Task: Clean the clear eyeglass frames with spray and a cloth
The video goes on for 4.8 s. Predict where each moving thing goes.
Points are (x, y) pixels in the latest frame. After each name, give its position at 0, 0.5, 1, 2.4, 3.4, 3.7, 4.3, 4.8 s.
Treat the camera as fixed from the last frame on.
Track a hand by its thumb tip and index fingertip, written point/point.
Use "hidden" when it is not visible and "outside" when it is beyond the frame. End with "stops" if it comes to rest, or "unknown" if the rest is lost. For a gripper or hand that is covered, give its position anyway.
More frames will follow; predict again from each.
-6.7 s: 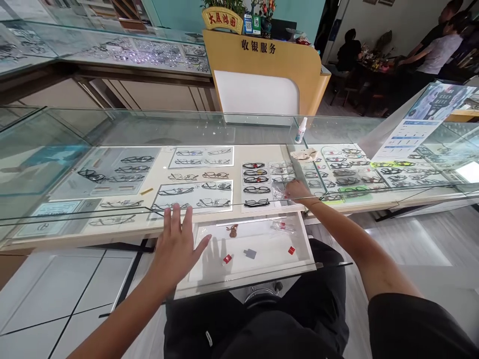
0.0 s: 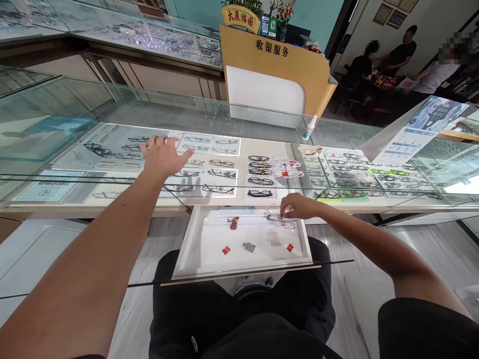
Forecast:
clear eyeglass frames: (278, 216) (279, 152) stops
clear pale pink eyeglass frames: hidden hidden hidden (280, 182) (281, 137) stops
left hand: (194, 147)/(178, 140) (195, 148)/(181, 140) (193, 148)/(179, 141) (192, 148)/(178, 141) (193, 148)/(180, 141) (195, 148)/(178, 141) (252, 216)/(251, 221) (259, 193)/(258, 190)
right hand: (283, 218)/(282, 219) (284, 149)/(282, 153) (285, 151)/(282, 150) (272, 185)/(273, 180) (270, 138)/(278, 143) (299, 146)/(302, 143) (321, 168)/(333, 161) (320, 167)/(333, 161)

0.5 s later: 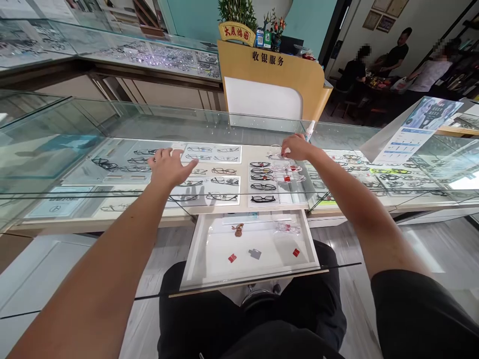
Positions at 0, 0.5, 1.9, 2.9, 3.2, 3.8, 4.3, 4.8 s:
clear pale pink eyeglass frames: hidden hidden (282, 186) (281, 142) stops
left hand: (199, 157)/(185, 151) (197, 158)/(183, 152) (196, 157)/(181, 151) (197, 158)/(184, 151) (198, 157)/(182, 151) (257, 222)/(256, 226) (262, 198)/(261, 195) (268, 194)/(262, 194)
right hand: (285, 154)/(282, 158) (285, 155)/(283, 154) (274, 189)/(275, 184) (271, 143)/(278, 148) (299, 150)/(302, 147) (322, 170)/(333, 163) stops

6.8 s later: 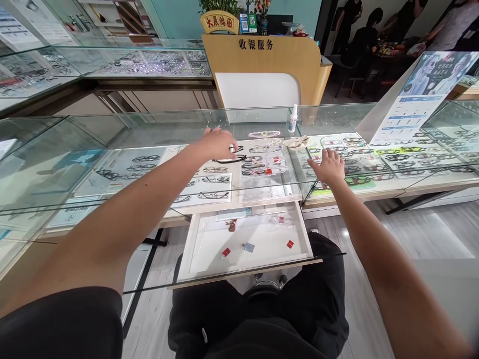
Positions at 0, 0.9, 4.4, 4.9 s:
left hand: (239, 159)/(235, 154) (267, 152)/(265, 154) unknown

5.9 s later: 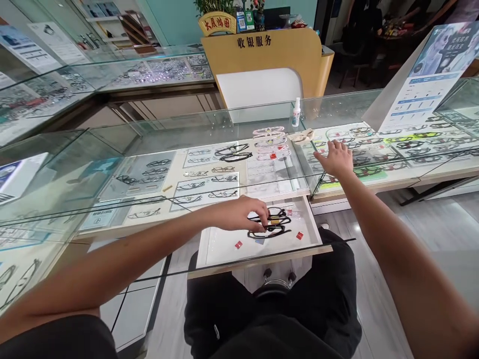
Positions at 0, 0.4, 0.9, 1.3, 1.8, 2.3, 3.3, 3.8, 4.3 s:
black eyeglass frames with colored tags: (269, 221) (235, 129) (235, 136) (233, 132) (233, 133) (233, 132) stops
left hand: (266, 233)/(264, 230) (232, 137)/(230, 139) (234, 141)/(231, 141) (233, 133)/(228, 133) (237, 129)/(234, 133) (232, 129)/(236, 129) (238, 125)/(239, 122) (233, 124)/(234, 128) (232, 214)/(229, 223)

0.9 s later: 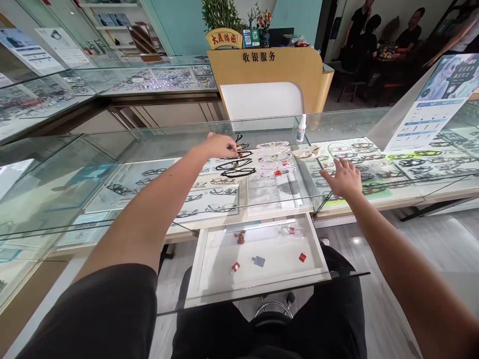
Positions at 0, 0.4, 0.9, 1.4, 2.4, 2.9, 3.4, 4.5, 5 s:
thin dark metal eyeglass frames: (221, 200) (221, 200) (221, 200) (221, 200) (221, 200) (221, 200) (221, 200) (225, 196) (221, 210)
left hand: (238, 155)/(235, 155) (237, 148)/(232, 146) (241, 143)/(238, 146) (236, 143)/(240, 143) (242, 138)/(244, 136) (239, 139)/(239, 143) (233, 236)/(229, 246) (225, 202)/(222, 202) (224, 219)/(220, 218)

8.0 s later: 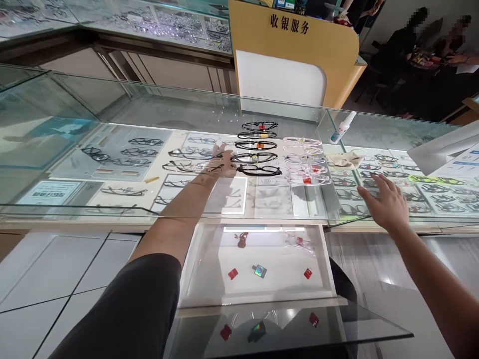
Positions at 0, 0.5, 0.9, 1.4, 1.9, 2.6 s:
thin brown eyeglass frames: hidden hidden hidden (230, 268) (202, 154) (209, 136)

